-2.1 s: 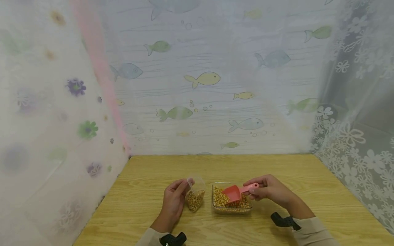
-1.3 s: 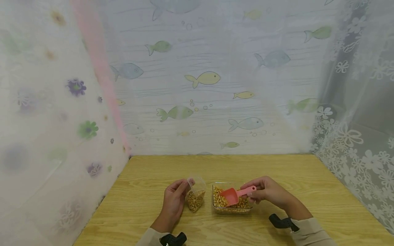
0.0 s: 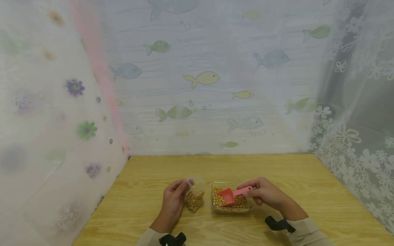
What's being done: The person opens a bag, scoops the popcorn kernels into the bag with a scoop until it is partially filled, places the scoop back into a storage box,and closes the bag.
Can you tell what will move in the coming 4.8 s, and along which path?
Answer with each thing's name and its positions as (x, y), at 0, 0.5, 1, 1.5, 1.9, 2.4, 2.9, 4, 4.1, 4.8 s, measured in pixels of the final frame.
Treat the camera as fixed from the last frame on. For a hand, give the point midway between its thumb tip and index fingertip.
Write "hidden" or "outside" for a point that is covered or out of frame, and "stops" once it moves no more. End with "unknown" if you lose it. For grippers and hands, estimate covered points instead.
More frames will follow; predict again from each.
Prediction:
pink plastic scoop: (232, 195) (234, 193) (234, 191) (234, 185) (231, 177) (220, 174) (212, 174) (206, 169) (207, 168) (210, 169)
right hand: (240, 190) (242, 188) (244, 186) (245, 182) (243, 175) (231, 170) (222, 168) (212, 163) (212, 162) (218, 163)

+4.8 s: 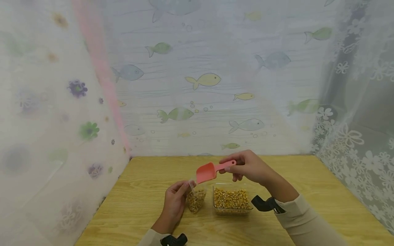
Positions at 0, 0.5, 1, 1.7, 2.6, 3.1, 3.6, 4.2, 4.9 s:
pink plastic scoop: (212, 171) (222, 176) (234, 183) (248, 187) (240, 190) (236, 192) (236, 196) (234, 197) (239, 192)
right hand: (221, 165) (234, 172) (246, 180) (256, 181) (248, 185) (244, 187) (243, 191) (241, 192) (247, 186)

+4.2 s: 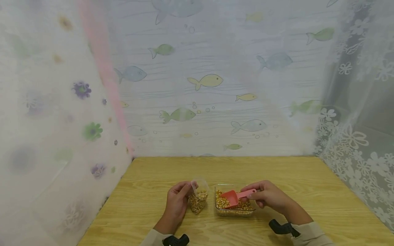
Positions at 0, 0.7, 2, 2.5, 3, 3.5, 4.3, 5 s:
pink plastic scoop: (236, 197) (241, 192) (234, 177) (223, 177) (217, 176) (212, 177) stops
right hand: (243, 193) (249, 186) (245, 173) (234, 171) (225, 170) (220, 171) stops

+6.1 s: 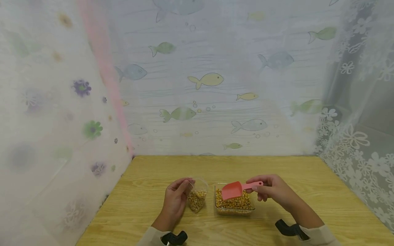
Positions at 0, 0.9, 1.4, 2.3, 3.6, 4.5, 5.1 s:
pink plastic scoop: (238, 189) (251, 196) (249, 197) (240, 198) (238, 194) (238, 186) (225, 179)
right hand: (248, 183) (260, 187) (257, 189) (248, 194) (247, 190) (249, 183) (237, 174)

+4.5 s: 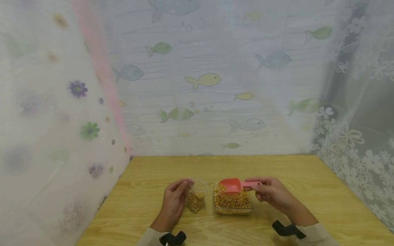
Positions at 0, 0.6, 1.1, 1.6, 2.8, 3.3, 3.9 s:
pink plastic scoop: (236, 186) (224, 178) (216, 178) (211, 177) (210, 176) (220, 176) (232, 183)
right hand: (247, 183) (235, 174) (225, 172) (218, 170) (215, 170) (229, 171) (242, 179)

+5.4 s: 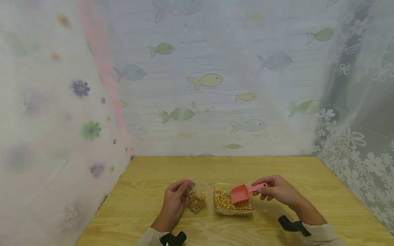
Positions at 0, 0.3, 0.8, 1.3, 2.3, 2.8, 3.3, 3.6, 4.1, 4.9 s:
pink plastic scoop: (245, 192) (242, 194) (238, 196) (236, 197) (235, 196) (236, 192) (236, 188) (235, 183) (224, 178) (216, 178)
right hand: (253, 186) (250, 188) (245, 191) (242, 193) (243, 191) (246, 189) (246, 184) (246, 180) (235, 173) (224, 172)

